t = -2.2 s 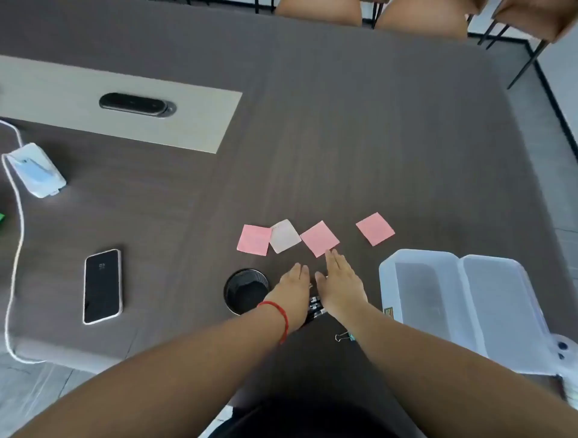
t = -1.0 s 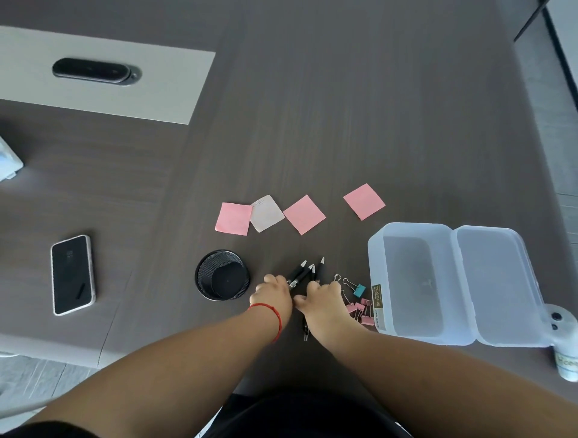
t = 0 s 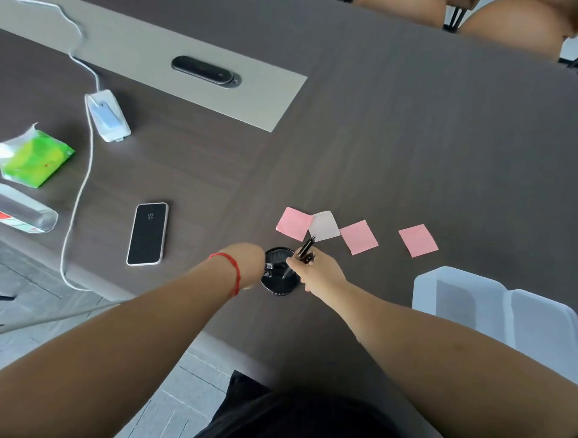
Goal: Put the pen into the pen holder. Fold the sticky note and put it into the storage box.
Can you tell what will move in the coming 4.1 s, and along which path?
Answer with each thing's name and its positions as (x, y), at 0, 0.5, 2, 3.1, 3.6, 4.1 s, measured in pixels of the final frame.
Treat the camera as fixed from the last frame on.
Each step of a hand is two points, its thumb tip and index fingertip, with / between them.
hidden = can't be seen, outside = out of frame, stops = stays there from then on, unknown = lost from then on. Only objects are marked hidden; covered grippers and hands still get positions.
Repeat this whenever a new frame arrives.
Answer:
bunch of black pens: (269, 269) (288, 264) stops
pink sticky note: (294, 223) (294, 223) (330, 221) hidden hidden hidden
pale whitish sticky note: (323, 226) (323, 226) (314, 235) hidden hidden hidden
pink sticky note: (418, 240) (418, 240) (414, 243) (428, 217) (498, 303) (449, 300)
left hand: (251, 267)/(246, 272) (277, 256)/(258, 257) (323, 226)/(315, 227) (416, 193)/(430, 208) (474, 304)/(492, 302) (460, 285)/(460, 294)
right hand: (290, 257)/(294, 262) (304, 250)/(306, 242) (430, 248)/(440, 247) (437, 220)/(438, 220) (511, 317)/(520, 307) (458, 303)/(452, 299)

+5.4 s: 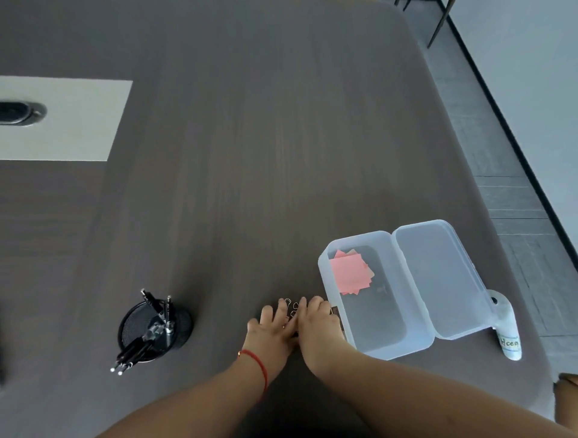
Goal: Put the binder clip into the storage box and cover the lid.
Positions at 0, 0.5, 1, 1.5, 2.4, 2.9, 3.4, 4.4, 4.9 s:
bunch of pink and teal binder clips: hidden (306, 312) (291, 307) (290, 292) (367, 313) (368, 321) stops
bunch of pink and teal binder clips: (291, 308) (289, 311) (280, 304) (272, 302) (275, 292) (280, 285) (386, 317) (373, 302) (373, 302)
left hand: (289, 341)/(300, 305) (271, 354)/(281, 314) (269, 344)/(278, 318) (265, 346)/(274, 320) (255, 341)/(271, 316) (282, 303)/(286, 294) (394, 286)/(396, 297) (379, 261)/(378, 266) (329, 256)/(334, 269)
right hand: (309, 333)/(309, 295) (294, 335)/(299, 310) (301, 328)/(297, 313) (302, 310)/(298, 297) (380, 316)/(379, 303) (384, 346)/(385, 343) (422, 302)/(406, 293) (443, 273)/(440, 252) (492, 249)/(488, 255)

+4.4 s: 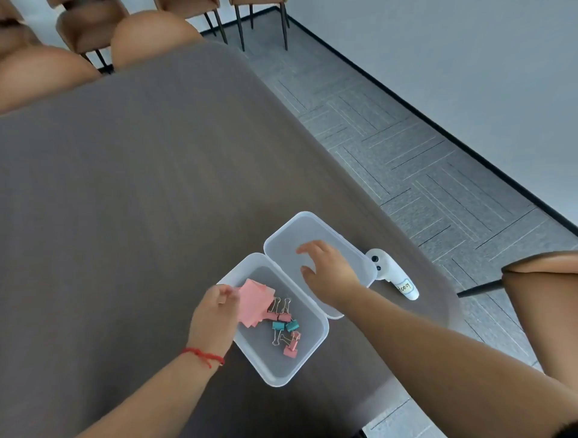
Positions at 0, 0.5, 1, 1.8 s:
translucent storage box lid: (316, 257) (320, 260) (262, 308) (267, 305)
left hand: (235, 292)/(240, 296) (202, 308)/(221, 313) (195, 318)/(221, 317) (201, 317)/(222, 321)
right hand: (306, 266)/(298, 249) (331, 227)/(333, 232) (213, 320)/(228, 318) (227, 332)/(225, 324)

